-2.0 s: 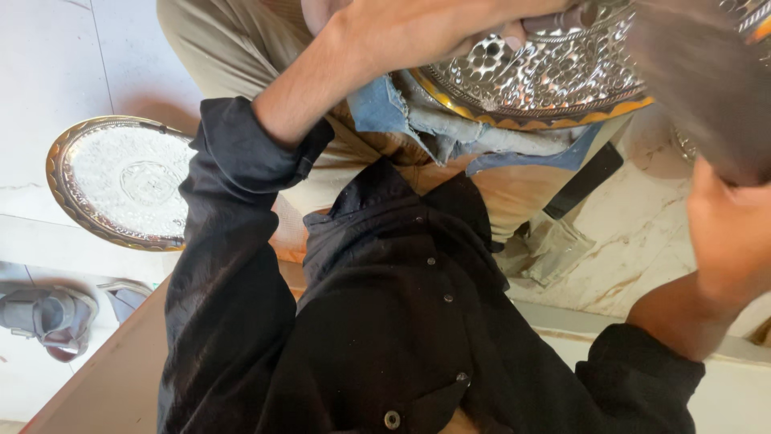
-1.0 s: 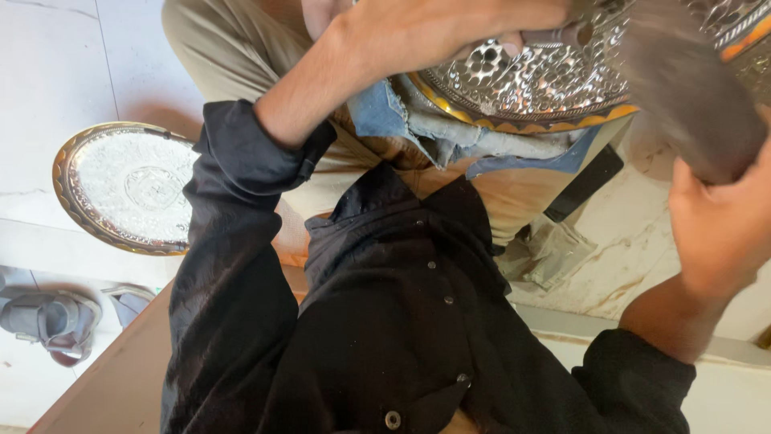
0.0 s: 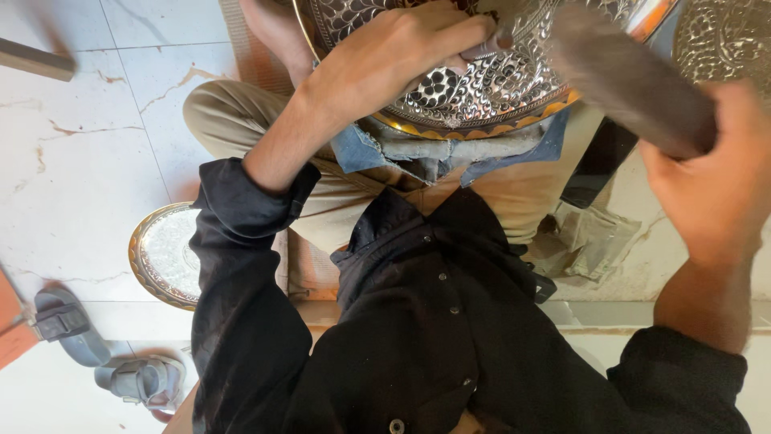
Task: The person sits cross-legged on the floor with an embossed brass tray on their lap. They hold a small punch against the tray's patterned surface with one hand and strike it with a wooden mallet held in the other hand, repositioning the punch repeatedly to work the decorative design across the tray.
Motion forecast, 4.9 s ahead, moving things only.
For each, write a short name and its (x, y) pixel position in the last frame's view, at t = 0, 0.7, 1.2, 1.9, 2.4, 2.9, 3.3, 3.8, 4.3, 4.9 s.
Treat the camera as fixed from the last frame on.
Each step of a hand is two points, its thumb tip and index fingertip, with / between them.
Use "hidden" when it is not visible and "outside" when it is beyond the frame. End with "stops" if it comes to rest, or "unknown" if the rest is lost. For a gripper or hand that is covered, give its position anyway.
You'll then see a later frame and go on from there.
dark wooden mallet: (638, 87) (657, 84) (685, 68) (609, 76) (725, 103) (606, 105) (626, 108) (692, 162) (621, 92) (714, 102)
small metal punch: (487, 47) (488, 40) (488, 35) (481, 35) (494, 41) (496, 39) outside (482, 68) stops
left hand: (451, 59)/(469, 42) (441, 47)/(478, 29) (438, 41)/(480, 22) (452, 40)/(485, 21) (456, 37)/(494, 23) (452, 31)/(483, 17) (456, 13)/outside (432, 87)/(477, 52) (442, 90)/(480, 56) (434, 88)/(478, 50)
right hand: (653, 134)/(683, 123) (656, 120)/(670, 114) (654, 110)/(680, 93) (646, 117)/(685, 103) (641, 128)/(678, 110) (640, 137)/(664, 122) (644, 153)/(674, 147) (593, 141)/(619, 131) (632, 146)/(666, 122) (648, 136)/(675, 124)

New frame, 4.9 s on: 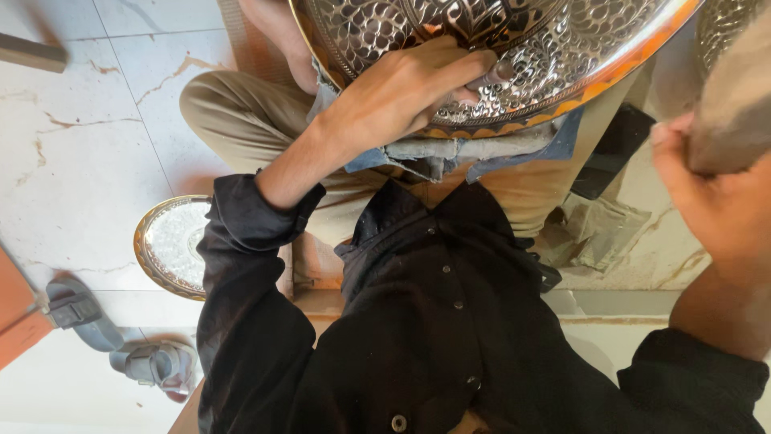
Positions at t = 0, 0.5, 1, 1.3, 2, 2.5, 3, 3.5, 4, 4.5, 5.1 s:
dark wooden mallet: (732, 115) (607, 109) (671, 118) (642, 108) (606, 112) (615, 124) (617, 114) (596, 110) (653, 104) (602, 115) (624, 111)
right hand: (660, 147)/(689, 135) (664, 148)/(677, 143) (664, 155)/(678, 146) (667, 157)/(684, 135) (664, 158)/(685, 137) (668, 157)/(694, 142) (659, 153)/(683, 118) (653, 152)/(677, 121) (643, 153)/(669, 130) (652, 153)/(677, 137) (626, 156)/(672, 148)

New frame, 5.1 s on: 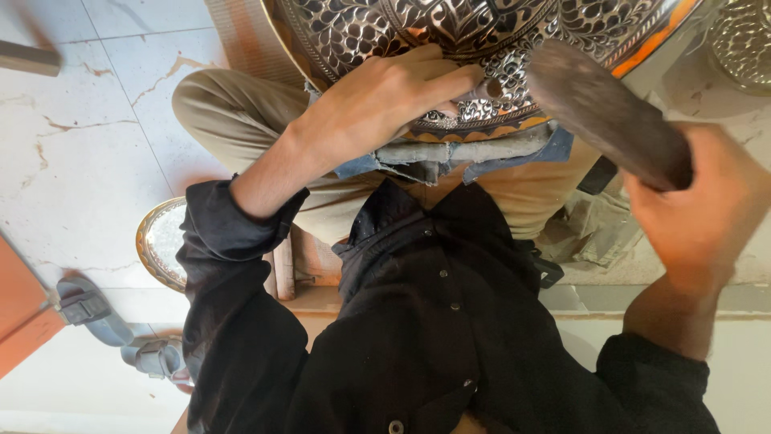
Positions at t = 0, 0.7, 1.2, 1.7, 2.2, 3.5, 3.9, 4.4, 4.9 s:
dark wooden mallet: (617, 118) (592, 122) (608, 122) (709, 148) (583, 122) (594, 135) (688, 168) (626, 143) (625, 137)
small metal punch: (479, 90) (474, 87) (476, 87) (480, 90) (474, 91) (472, 82) (482, 98) (479, 91) (464, 82)
left hand: (429, 99)/(469, 76) (421, 106)/(460, 79) (417, 109)/(465, 77) (422, 111)/(465, 80) (420, 107)/(472, 75) (444, 95)/(473, 75) (455, 99)/(482, 85) (446, 96)/(480, 74) (426, 94)/(464, 72)
right hand: (618, 164)/(665, 157) (640, 162)/(665, 154) (632, 159)/(670, 152) (631, 161)/(655, 161) (620, 154)/(648, 146) (617, 172)/(644, 162) (610, 162)/(631, 161) (595, 174)/(625, 177) (592, 173)/(630, 168)

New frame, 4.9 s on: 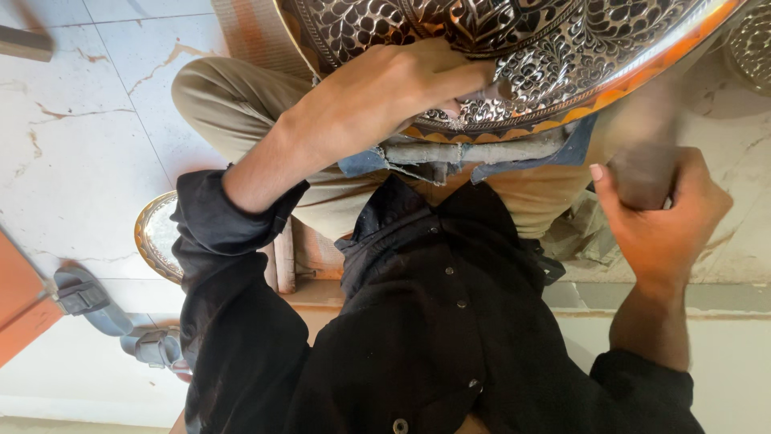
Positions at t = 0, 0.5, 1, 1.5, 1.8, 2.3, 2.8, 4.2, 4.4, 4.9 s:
dark wooden mallet: (642, 147) (713, 215) (596, 195) (621, 155) (602, 144) (700, 172) (627, 151) (703, 141) (699, 142) (705, 117)
small metal punch: (487, 92) (497, 103) (495, 126) (483, 75) (488, 94) (484, 87) (488, 88) (488, 87) (489, 88) (384, 41)
left hand: (447, 102)/(487, 82) (451, 105)/(491, 88) (466, 109)/(508, 109) (440, 92)/(480, 70) (430, 92)/(476, 71) (423, 94)/(476, 66) (424, 88)/(483, 69) (426, 98)/(469, 76) (432, 94)/(469, 75) (418, 66)/(401, 43)
right hand: (606, 181)/(645, 178) (645, 189)/(674, 189) (573, 194)/(589, 192) (586, 181)/(618, 186) (604, 172)/(631, 173) (633, 172)/(652, 170) (623, 165)/(651, 156) (624, 163)/(651, 161) (626, 166)/(656, 158) (651, 180)/(692, 173)

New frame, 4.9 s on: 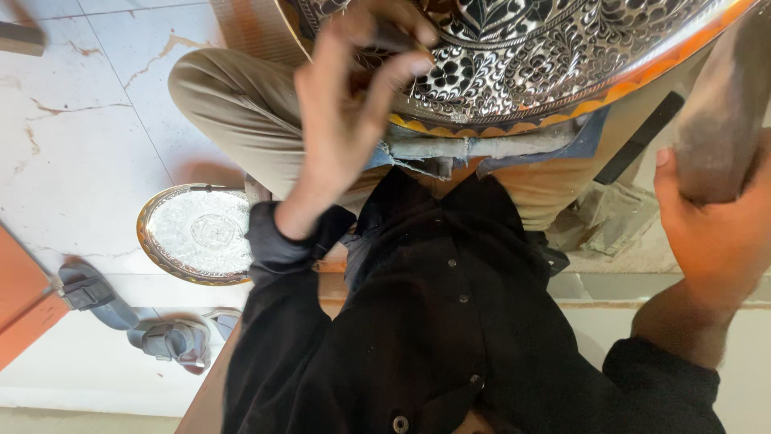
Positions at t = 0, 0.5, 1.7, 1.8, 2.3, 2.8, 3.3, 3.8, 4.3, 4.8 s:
dark wooden mallet: (723, 115) (669, 42) (522, 56) (601, 36) (548, 77) (609, 48) (580, 56) (507, 81) (560, 106) (606, 91)
small metal punch: (395, 39) (428, 59) hidden hidden hidden hidden hidden hidden hidden hidden
left hand: (430, 65)/(414, 42) (453, 72)/(430, 56) (443, 91)/(437, 78) (441, 93)/(441, 85) (441, 94)/(440, 88) (447, 80)/(436, 68) (446, 94)/(443, 77) (448, 101)/(450, 97) (456, 106)/(453, 92) (449, 95)/(448, 80)
right hand: (664, 178)/(707, 172) (689, 95)/(685, 86) (739, 75)/(727, 38) (743, 79)/(729, 43) (747, 88)/(731, 55) (762, 84)/(754, 30) (763, 93)/(754, 43) (757, 94)/(749, 45) (761, 95)/(754, 49) (766, 100)/(760, 54)

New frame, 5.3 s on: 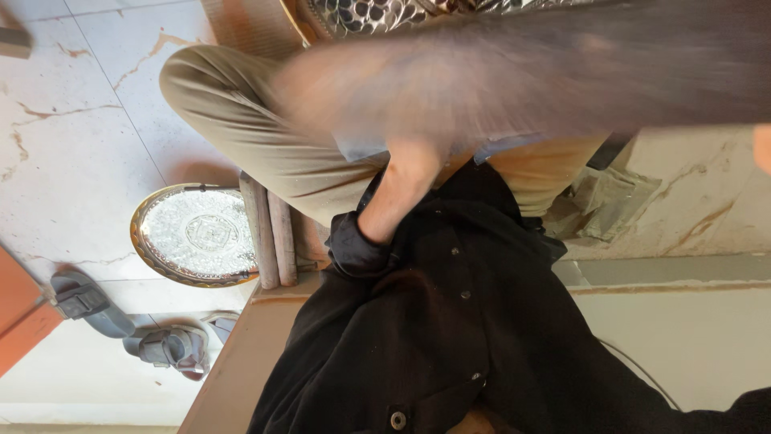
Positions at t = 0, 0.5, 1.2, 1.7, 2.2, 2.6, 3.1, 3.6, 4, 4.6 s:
dark wooden mallet: (554, 72) (527, 116) (611, 50) (559, 63) (608, 38) (609, 48) (610, 54) (639, 51) (653, 53) (753, 41)
small metal punch: hidden (431, 45) hidden hidden (441, 52) (456, 49) (477, 45) (502, 41) (501, 38) (496, 56)
left hand: (443, 77)/(439, 64) (450, 97)/(447, 80) (443, 87)/(445, 56) (453, 86)/(444, 70) (440, 84)/(444, 66) (456, 90)/(462, 73) (454, 89)/(456, 70) (481, 65)/(487, 29) (489, 63)/(495, 23) (491, 75)/(491, 36)
right hand: (734, 79)/(726, 38) (732, 84)/(726, 44) (735, 79)/(730, 40) (733, 81)/(729, 43) (729, 87)/(726, 51) (728, 90)/(727, 55) (719, 94)/(716, 62) (715, 105)/(714, 74) (707, 107)/(706, 76) (732, 88)/(732, 56)

